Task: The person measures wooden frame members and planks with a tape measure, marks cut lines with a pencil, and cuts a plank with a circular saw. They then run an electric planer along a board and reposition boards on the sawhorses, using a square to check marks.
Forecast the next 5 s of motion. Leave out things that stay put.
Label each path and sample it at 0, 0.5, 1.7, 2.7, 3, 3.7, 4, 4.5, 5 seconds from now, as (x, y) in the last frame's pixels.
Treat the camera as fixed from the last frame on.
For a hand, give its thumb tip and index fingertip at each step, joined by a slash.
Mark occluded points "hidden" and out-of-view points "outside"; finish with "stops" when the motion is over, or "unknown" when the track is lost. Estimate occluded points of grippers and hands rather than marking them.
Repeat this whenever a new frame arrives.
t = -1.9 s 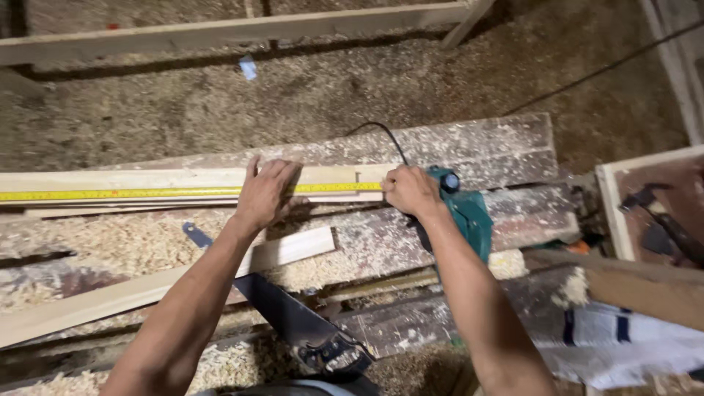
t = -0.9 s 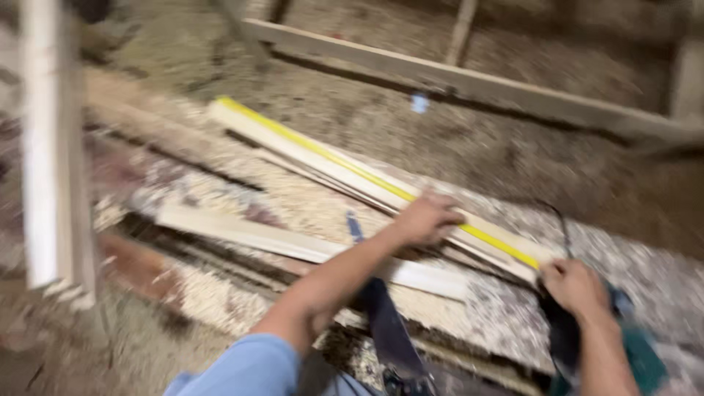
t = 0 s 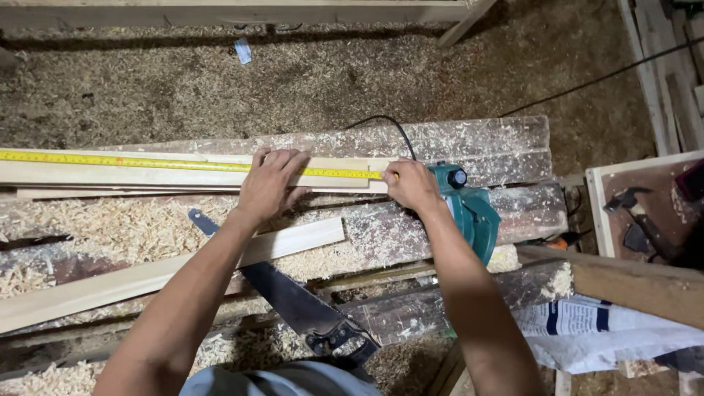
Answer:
yellow tape measure: (391, 176) (391, 181) (332, 246) (382, 194) (391, 182) (416, 183) (413, 183) (363, 189) (365, 181)
pale wooden plank: (176, 174) (160, 171) (121, 231) (143, 233) stops
pale wooden plank: (377, 166) (377, 166) (377, 166) (377, 166) (377, 166) (377, 166) (377, 166) (119, 176) (151, 174)
left hand: (311, 188)/(308, 151) (305, 173)/(301, 143) (195, 248)/(192, 210) (237, 185)/(238, 179) (276, 182)/(276, 161) (321, 193)/(319, 161) (325, 192)/(320, 153) (218, 182)/(202, 143) (233, 204)/(224, 159)
right hand: (384, 173)/(386, 174) (385, 178)/(386, 179) (325, 247)/(329, 249) (370, 187)/(381, 181) (385, 178)/(391, 180) (418, 182)/(421, 184) (416, 183)/(418, 185) (351, 183)/(355, 178) (350, 171)/(351, 175)

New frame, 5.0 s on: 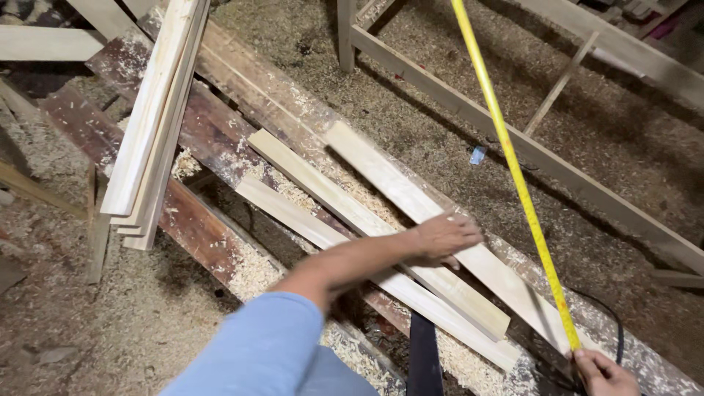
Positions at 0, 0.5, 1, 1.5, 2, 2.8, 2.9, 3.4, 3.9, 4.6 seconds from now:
yellow tape measure: (579, 356) (541, 329) (554, 350) (532, 315) (535, 338) (593, 389) (601, 390) (628, 391) (632, 389) (579, 355)
pale wooden plank: (424, 209) (391, 231) (359, 213) (329, 165) (301, 145) (318, 155) stops
left hand: (458, 274)/(478, 240) (379, 256)/(397, 219) (357, 235)/(383, 220) (353, 182)/(370, 180) (343, 199)/(362, 170) (473, 243)/(465, 239) (479, 253)/(473, 246) (505, 274)/(507, 266) (523, 292)/(524, 283) (526, 292)/(530, 286)
right hand: (571, 336)/(565, 338) (538, 318)/(533, 320) (549, 336)/(549, 339) (531, 305)/(531, 306) (535, 333)/(533, 333) (589, 381)/(592, 380) (597, 381)/(604, 380) (633, 390)/(636, 395) (647, 391)/(642, 393) (576, 342)/(576, 344)

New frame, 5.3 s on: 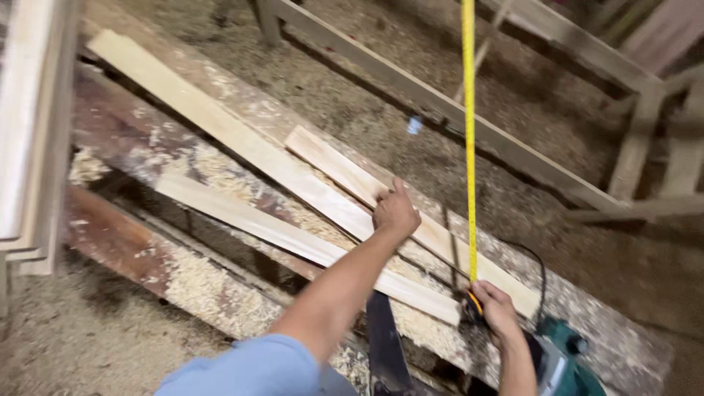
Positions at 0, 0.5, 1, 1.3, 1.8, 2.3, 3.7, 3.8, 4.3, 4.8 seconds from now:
yellow tape measure: (473, 304) (478, 317) (521, 328) (541, 321) (519, 361) (489, 389) (384, 289) (385, 290) (458, 329) (464, 325)
pale wooden plank with orange grain: (416, 223) (409, 220) (441, 177) (550, 86) (411, 180) (364, 192) stops
left hand: (417, 213)/(394, 185) (426, 203)/(379, 221) (461, 150)/(398, 139) (622, 25)/outside (427, 209)/(456, 175) (370, 236)/(400, 209) (234, 202)/(240, 215) (238, 202)/(239, 218) (354, 290)/(359, 277) (383, 327)/(407, 303)
right hand: (473, 278)/(464, 281) (478, 295)/(471, 295) (524, 307)/(513, 308) (560, 298)/(539, 295) (539, 339)/(522, 333) (504, 365)/(491, 358) (384, 288)/(389, 287) (384, 289)/(389, 288) (459, 327)/(460, 327) (464, 321)/(465, 323)

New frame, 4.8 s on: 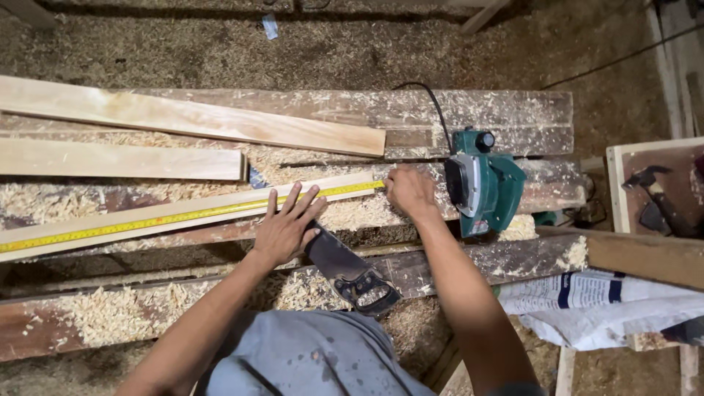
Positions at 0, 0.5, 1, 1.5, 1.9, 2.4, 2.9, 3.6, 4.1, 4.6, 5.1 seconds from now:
yellow tape measure: (388, 184) (386, 190) (308, 215) (298, 211) (352, 205) (363, 172) (282, 179) (340, 219) (393, 210) (414, 183) (431, 177)
pale wooden plank: (192, 213) (192, 213) (192, 213) (192, 213) (183, 213) (129, 199) (30, 155) (187, 162) stops
left hand: (317, 232)/(324, 198) (313, 221)/(314, 189) (266, 228)/(266, 208) (253, 219)/(259, 185) (246, 223)/(236, 189) (167, 214)/(168, 176) (31, 171)/(37, 132) (334, 163)/(338, 135) (390, 175)/(398, 182) (397, 175)/(395, 178) (334, 148)/(344, 113)
right hand: (386, 179)/(389, 181) (387, 185)/(389, 185) (304, 218)/(308, 225) (288, 213)/(294, 219) (340, 194)/(341, 201) (361, 169)/(360, 173) (276, 168)/(274, 175) (337, 212)/(332, 214) (404, 197)/(403, 195) (427, 168)/(429, 165) (415, 176)/(432, 160)

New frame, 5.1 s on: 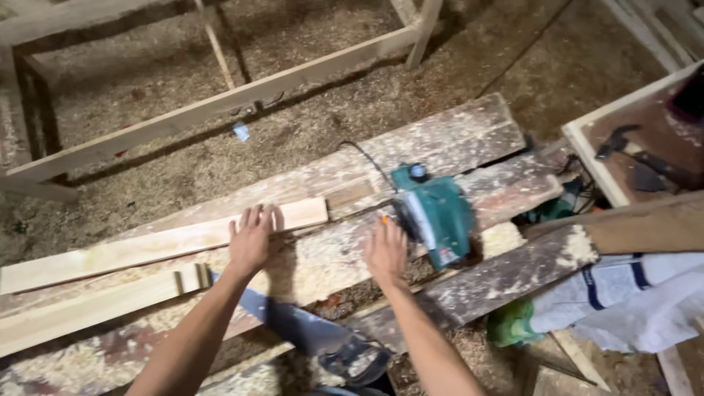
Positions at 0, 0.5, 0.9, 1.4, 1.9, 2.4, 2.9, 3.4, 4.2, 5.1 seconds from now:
yellow tape measure: (383, 223) (383, 248) stops
orange pencil: (384, 220) (389, 318) outside outside outside outside hidden hidden hidden hidden
left hand: (276, 230)/(273, 197) (336, 288)/(339, 263) outside outside outside outside unknown
right hand: (367, 229)/(377, 208) (381, 328)/(399, 305) outside outside outside outside unknown

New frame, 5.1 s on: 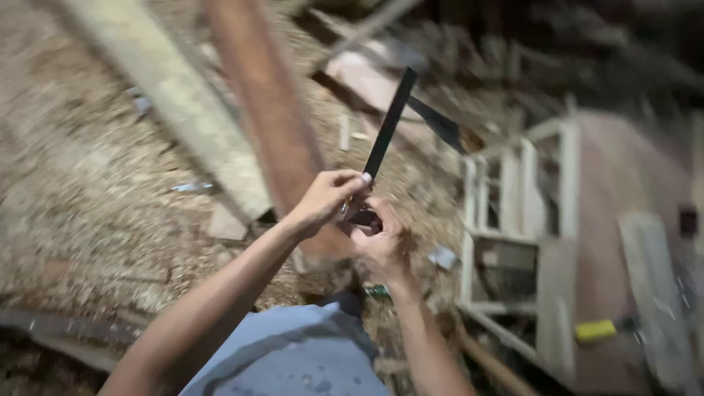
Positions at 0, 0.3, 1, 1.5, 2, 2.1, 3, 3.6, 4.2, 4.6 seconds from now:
orange pencil: (350, 205) (206, 143) outside outside outside outside outside outside outside outside
metal try square: (383, 143) (38, 76) outside outside outside outside hidden outside outside outside
left hand: (361, 177)/(369, 184) (155, 134)/(173, 144) outside outside outside outside outside outside outside outside
right hand: (348, 219)/(361, 200) (184, 145)/(182, 144) outside outside outside outside outside outside outside outside

